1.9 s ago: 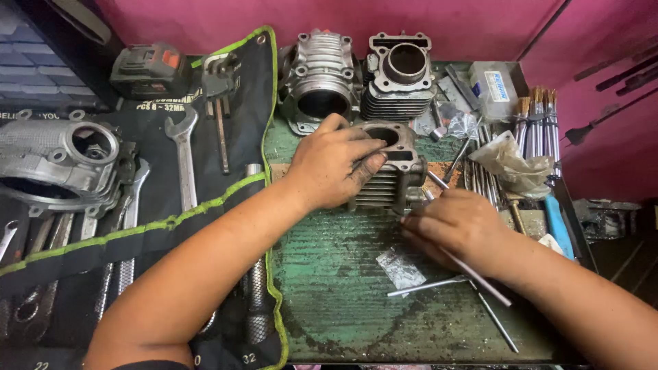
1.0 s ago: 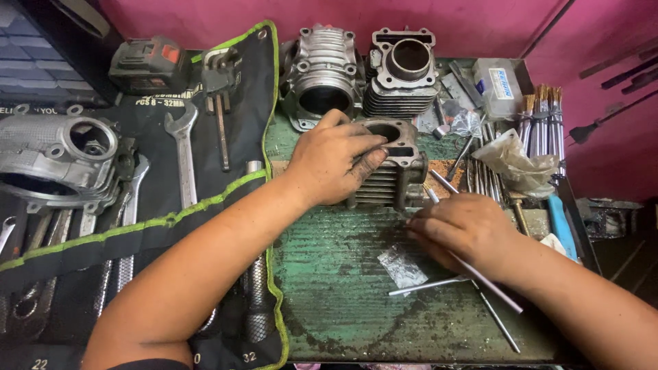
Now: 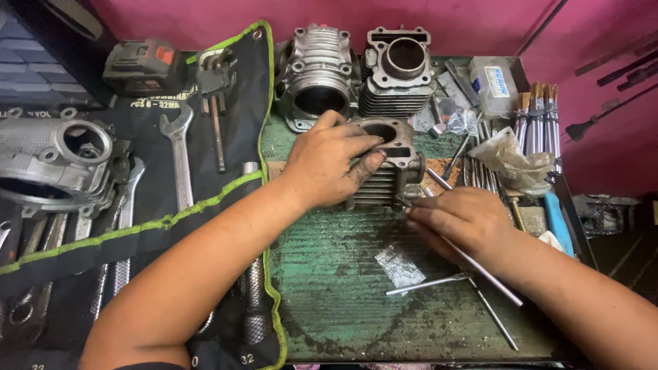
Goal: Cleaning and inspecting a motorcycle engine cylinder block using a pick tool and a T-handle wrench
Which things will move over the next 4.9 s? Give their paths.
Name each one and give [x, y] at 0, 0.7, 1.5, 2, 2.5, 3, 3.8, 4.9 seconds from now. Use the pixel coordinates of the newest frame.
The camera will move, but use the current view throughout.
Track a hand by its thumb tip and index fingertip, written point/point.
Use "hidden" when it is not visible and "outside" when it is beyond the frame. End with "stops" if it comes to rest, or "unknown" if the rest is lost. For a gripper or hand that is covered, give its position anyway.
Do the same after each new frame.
dark finned engine cylinder block: [380, 163] [380, 164] [380, 161] [381, 154] [391, 151] [385, 143] stops
long silver-handled pick tool: [463, 255] [458, 259] [448, 258] [444, 232] [488, 209] [522, 161] [501, 147] [491, 165]
left hand: [382, 159]/[379, 143] [379, 155]/[378, 140] [381, 156]/[381, 138] [393, 174]/[374, 128] [362, 181]/[385, 123] [375, 181]/[375, 106] [376, 174]/[371, 104] [377, 174]/[370, 105]
right hand: [414, 225]/[414, 221] [412, 233]/[404, 223] [425, 219]/[412, 209] [421, 198]/[419, 190] [436, 178]/[439, 166] [458, 158]/[466, 149] [467, 156]/[464, 141] [480, 165]/[430, 171]

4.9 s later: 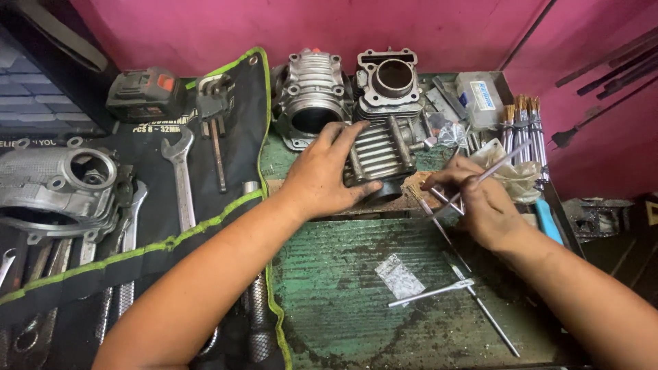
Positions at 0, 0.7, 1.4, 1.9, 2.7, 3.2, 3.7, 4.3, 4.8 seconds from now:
long silver-handled pick tool: [481, 177] [510, 210] [486, 218] [488, 212] [495, 212] [474, 228] stops
left hand: [373, 188]/[365, 123] [372, 195]/[377, 125] [365, 148]/[368, 139] [355, 135]/[362, 150] [386, 199]/[379, 126] [381, 195]/[383, 139] [376, 164]/[370, 148] [370, 147]/[360, 136] [370, 155]/[361, 130]
right hand: [470, 177]/[424, 183] [478, 191]/[467, 184] [443, 199]/[435, 196] [449, 194]/[437, 192] [451, 191]/[441, 188] [431, 204]/[434, 193] [431, 216]/[428, 206] [432, 213]/[429, 203] [435, 213]/[430, 201]

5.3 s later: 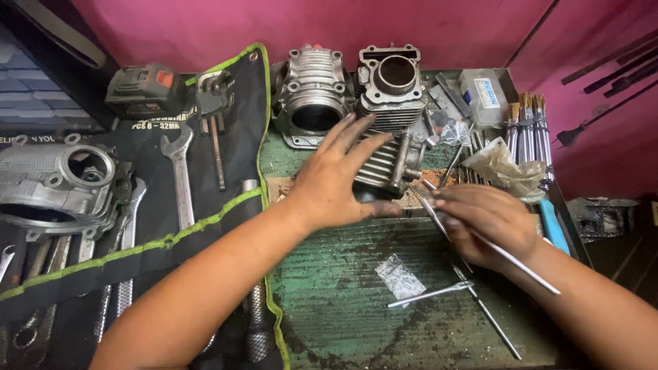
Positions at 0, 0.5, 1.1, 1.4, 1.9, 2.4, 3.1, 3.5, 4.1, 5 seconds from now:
long silver-handled pick tool: [489, 244] [508, 208] [473, 224] [443, 234] [460, 228] [457, 248] [454, 254] [451, 256] [449, 250] [440, 257]
left hand: [398, 220]/[389, 137] [384, 197]/[389, 143] [364, 153]/[374, 138] [362, 148]/[376, 138] [363, 149]/[376, 142] [378, 172]/[379, 140] [378, 172]/[382, 142] [377, 173]/[382, 142] [374, 170]/[387, 144] [366, 165]/[388, 141]
right hand: [448, 221]/[439, 208] [468, 184]/[452, 178] [435, 207]/[437, 196] [409, 216]/[411, 211] [420, 214]/[418, 203] [416, 226]/[410, 220] [416, 225]/[405, 222] [417, 231]/[407, 229] [420, 222]/[405, 219] [411, 221]/[396, 223]

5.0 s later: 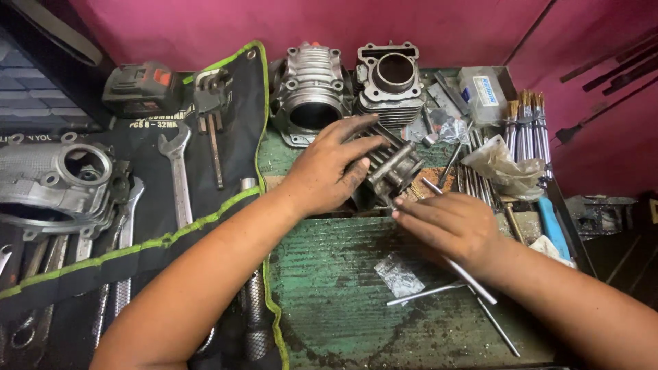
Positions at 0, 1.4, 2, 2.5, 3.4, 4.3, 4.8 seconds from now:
long silver-handled pick tool: [439, 255] [437, 252] [431, 255] stops
left hand: [364, 163]/[387, 139] [363, 162]/[389, 140] [367, 164]/[391, 142] [385, 190]/[385, 139] [380, 170]/[390, 138] stops
right hand: [410, 219]/[395, 221] [413, 229]/[395, 222] [408, 229]/[391, 223] [402, 232]/[390, 224] stops

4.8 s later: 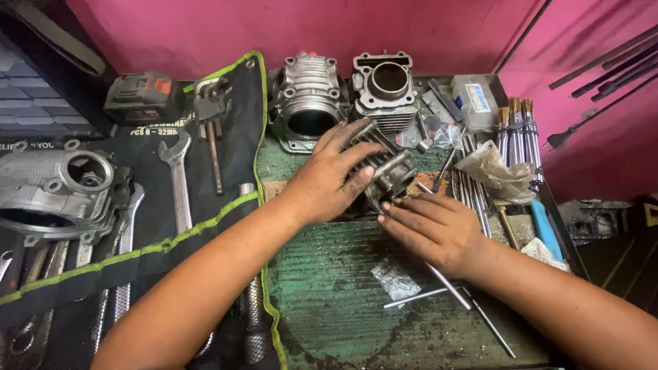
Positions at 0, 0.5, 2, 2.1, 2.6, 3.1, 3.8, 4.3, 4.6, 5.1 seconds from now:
long silver-handled pick tool: [421, 257] [417, 259] [427, 262] [432, 260] [433, 258] [450, 251] [447, 253] [446, 252] [445, 254] [448, 259]
left hand: [373, 171]/[384, 148] [370, 170]/[384, 148] [377, 182]/[388, 155] [378, 182]/[389, 154] [379, 181]/[389, 155] [378, 180]/[390, 154] [375, 175]/[386, 150] [379, 178]/[390, 153] [378, 183]/[391, 156] [384, 192]/[396, 163]
right hand: [395, 231]/[380, 225] [391, 234]/[377, 229] [403, 227]/[391, 221] [404, 227]/[397, 219] [407, 220]/[394, 215] [403, 229]/[397, 212] [411, 237]/[411, 230] [412, 232]/[414, 230] [409, 238]/[409, 235] [411, 244]/[419, 239]

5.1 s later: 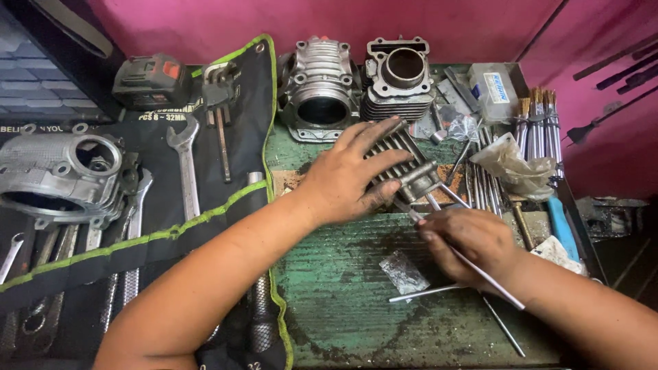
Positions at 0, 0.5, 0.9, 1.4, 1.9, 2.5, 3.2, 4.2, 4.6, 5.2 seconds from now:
dark finned engine cylinder block: [396, 168] [397, 168] [399, 171] [397, 168] [394, 161] [392, 163] [382, 157] stops
long silver-handled pick tool: [461, 256] [446, 262] [458, 269] [459, 264] [475, 238] [476, 243] [457, 243] [451, 246] [452, 246] [447, 243]
left hand: [396, 185]/[410, 155] [397, 186]/[409, 156] [401, 192]/[414, 160] [399, 190]/[409, 157] [400, 198]/[400, 140] [389, 210]/[380, 135] [378, 201]/[383, 126] [376, 199]/[380, 130] [378, 199]/[378, 129] [384, 202]/[380, 130]
right hand: [423, 239]/[431, 235] [415, 242]/[418, 242] [423, 243]/[424, 252] [428, 244]/[434, 251] [440, 212]/[443, 200] [433, 214]/[437, 205] [427, 220]/[417, 215] [427, 226]/[414, 217] [419, 221]/[414, 212] [426, 211]/[417, 208]

